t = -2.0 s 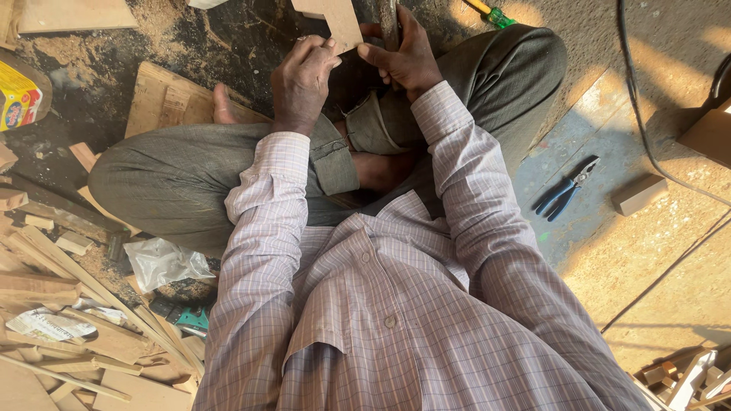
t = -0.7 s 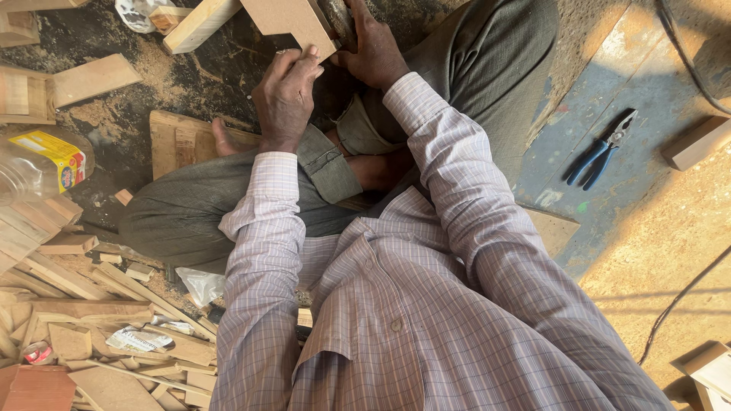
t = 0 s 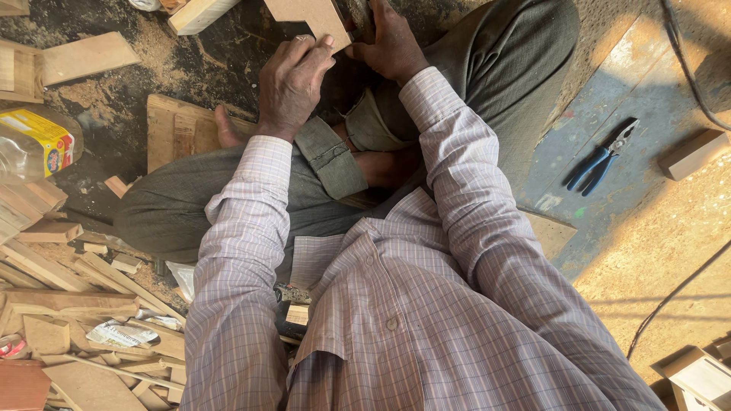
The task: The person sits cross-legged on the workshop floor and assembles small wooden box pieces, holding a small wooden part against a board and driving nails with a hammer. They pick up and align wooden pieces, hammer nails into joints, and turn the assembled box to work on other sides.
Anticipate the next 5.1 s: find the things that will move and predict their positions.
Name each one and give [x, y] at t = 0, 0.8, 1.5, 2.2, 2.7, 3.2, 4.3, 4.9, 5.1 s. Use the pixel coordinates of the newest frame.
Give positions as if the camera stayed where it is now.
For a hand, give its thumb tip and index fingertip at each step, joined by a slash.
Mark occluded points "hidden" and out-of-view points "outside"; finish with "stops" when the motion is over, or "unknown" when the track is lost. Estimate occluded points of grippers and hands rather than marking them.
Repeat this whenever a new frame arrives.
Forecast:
wooden box assembly with notched side panel: [308, 11] [298, 6] [320, 11] [321, 10] [320, 7] [320, 7] [316, 4] [326, 8] [325, 5]
hammer with wooden handle: [361, 14] [356, 13] [375, 7] [379, 1] [357, 4] [360, 3] outside [388, 34] [372, 39]
left hand: [333, 58]/[331, 42] [331, 60]/[328, 45] [337, 56]/[334, 36] [339, 56]/[336, 35] [339, 52]/[337, 40] [338, 52]/[335, 38] [338, 49]/[334, 42] stops
right hand: [335, 49]/outside [337, 49]/outside [351, 31]/outside [354, 30]/[373, 13] [346, 45]/outside [355, 44]/outside [355, 41]/outside [404, 83]/[409, 30] [401, 86]/[393, 37]

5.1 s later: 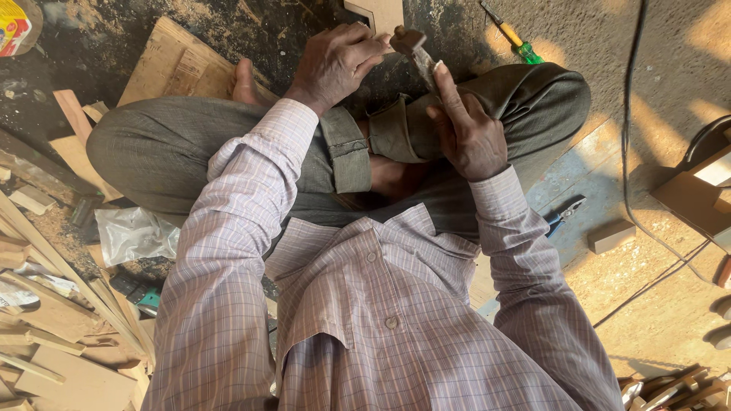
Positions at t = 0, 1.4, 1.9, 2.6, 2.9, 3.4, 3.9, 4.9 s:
wooden box assembly with notched side panel: [380, 14] outside outside stops
hammer with wooden handle: [423, 62] [418, 59] [451, 43] [457, 39] [438, 12] [425, 1] [398, 3] [405, 3]
left hand: [381, 56]/[384, 47] [379, 58]/[393, 39] [379, 57]/[379, 45] [378, 61]/[382, 46] [375, 55]/[380, 47] [378, 52]/[380, 47] [374, 58]/[384, 37] [377, 54]/[378, 25]
right hand: [431, 112]/[444, 67] [430, 111]/[440, 69] [440, 92]/[475, 47] [440, 89]/[481, 49] [409, 52]/outside [393, 38]/outside [381, 64]/outside [387, 58]/outside

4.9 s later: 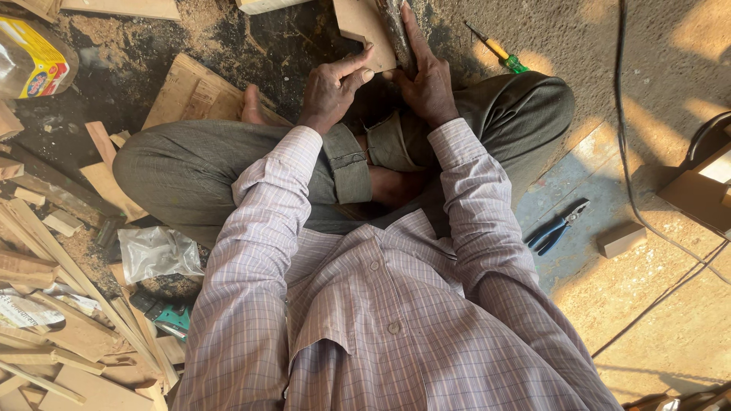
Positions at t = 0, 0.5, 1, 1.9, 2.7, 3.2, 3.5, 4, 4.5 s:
wooden box assembly with notched side panel: [362, 23] [368, 25] [367, 22] [363, 10] [364, 9] [362, 9] [363, 10] [357, 9] [359, 31]
hammer with wooden handle: [395, 25] [416, 46] [427, 71] [402, 71] [394, 77] [418, 73] [397, 76] [440, 52] [426, 60]
left hand: [373, 72]/[372, 47] [372, 69]/[375, 46] [371, 67]/[375, 45] [372, 71]/[375, 47] [372, 67]/[376, 58] [371, 69]/[377, 50] [373, 68]/[372, 52] [374, 81]/[371, 45] [356, 60]/[357, 36]
right hand: [382, 76]/[411, 10] [422, 96]/[448, 49] [430, 105]/[448, 72] [424, 111]/[432, 72] [421, 111]/[424, 73] [424, 111]/[426, 71] [419, 112]/[421, 73] [437, 93]/[465, 51] [432, 72]/[434, 64]

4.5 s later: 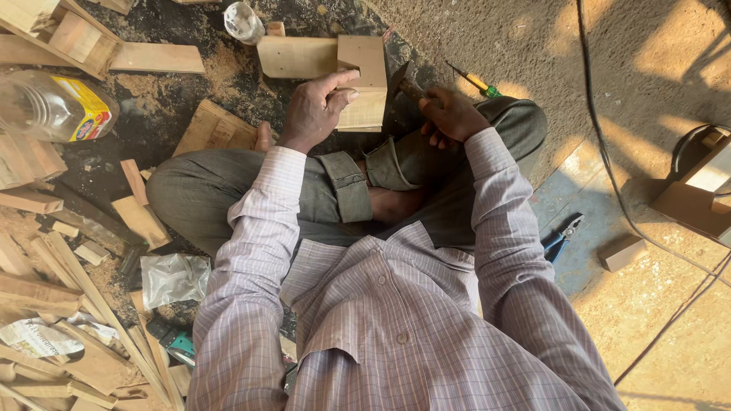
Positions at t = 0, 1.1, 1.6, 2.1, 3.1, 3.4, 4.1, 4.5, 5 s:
wooden box assembly with notched side panel: [354, 71] [357, 84] [356, 94] [353, 46] [353, 56] [354, 56] [355, 56] [358, 50] [360, 34]
hammer with wooden handle: [413, 91] hidden hidden hidden [452, 113] [452, 113] [452, 113] [452, 113] hidden
left hand: [353, 94]/[353, 75] [354, 53]/[353, 51] [351, 71]/[352, 68] [335, 91]/[340, 76] [331, 109]/[337, 97] [333, 102]/[336, 97] [335, 101]/[335, 97] [332, 98]/[340, 89] [146, 223]/[139, 220]
right hand: [422, 103]/[424, 96] [387, 61]/[391, 60] [395, 66]/[387, 68] [363, 79]/[372, 35] [355, 89]/[365, 29] [356, 91]/[366, 31] [354, 89]/[365, 28] [366, 85]/[391, 33] [375, 72]/[389, 28]

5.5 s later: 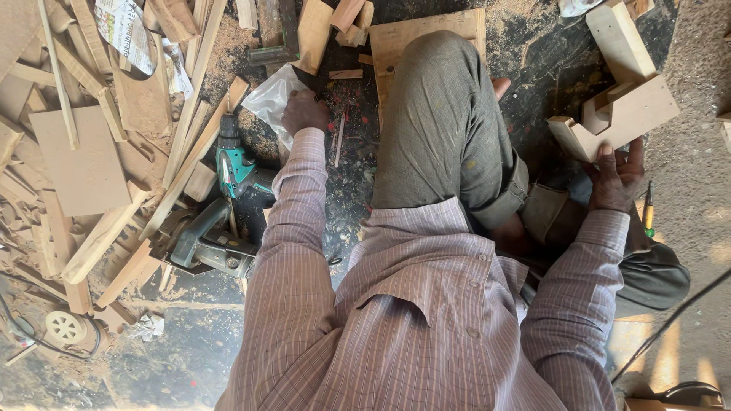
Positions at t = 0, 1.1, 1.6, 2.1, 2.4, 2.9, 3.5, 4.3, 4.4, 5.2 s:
wooden box assembly with notched side panel: [623, 105] [602, 124] [602, 124] [598, 129] [598, 130] [603, 125] [606, 127] [618, 123] stops
hammer with wooden handle: hidden [621, 190] [668, 214] [645, 217] [638, 207] [627, 178] [609, 170] [607, 168] [637, 175] [598, 168]
left hand: [321, 100]/[313, 96] [438, 73]/[437, 68] [566, 132]/[580, 121] [567, 132]/[579, 117] [568, 134]/[580, 123] stops
right hand: [606, 144]/[631, 126] [597, 190]/[638, 178] [632, 233]/[641, 242] [600, 232]/[609, 228] [595, 231]/[604, 219] [580, 209]/[624, 193] [576, 204]/[614, 183] [571, 205]/[608, 185] [592, 206]/[636, 192] [569, 204]/[606, 182]

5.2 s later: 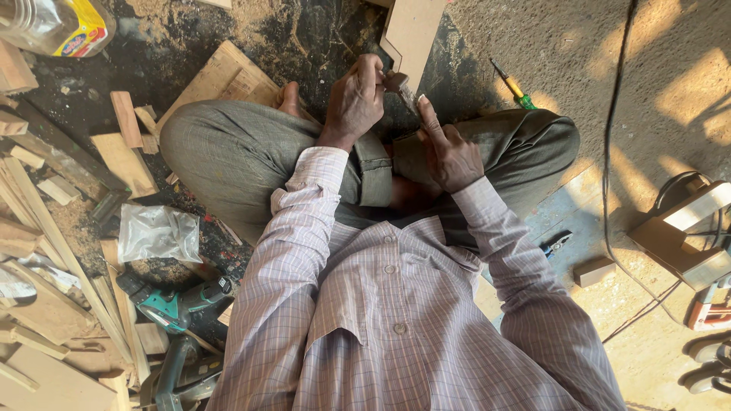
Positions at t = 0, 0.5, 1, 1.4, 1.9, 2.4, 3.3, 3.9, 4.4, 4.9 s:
hammer with wooden handle: [407, 97] [421, 100] [407, 95] [429, 90] [434, 91] [430, 90] [455, 111] [431, 93] [423, 99] [418, 92]
left hand: [383, 80]/[376, 67] [385, 81]/[373, 43] [378, 80]/[371, 55] [381, 82]/[379, 56] [373, 86]/[376, 68] [371, 87]/[374, 70] [376, 85]/[378, 74] stops
right hand: [425, 133]/[432, 97] [427, 136]/[442, 102] [423, 135]/[430, 100] [433, 130]/[449, 96] [437, 132]/[457, 96] [434, 130]/[453, 94] [448, 128]/[460, 95] [437, 130]/[451, 96] [424, 136]/[433, 102] [430, 137]/[442, 104]

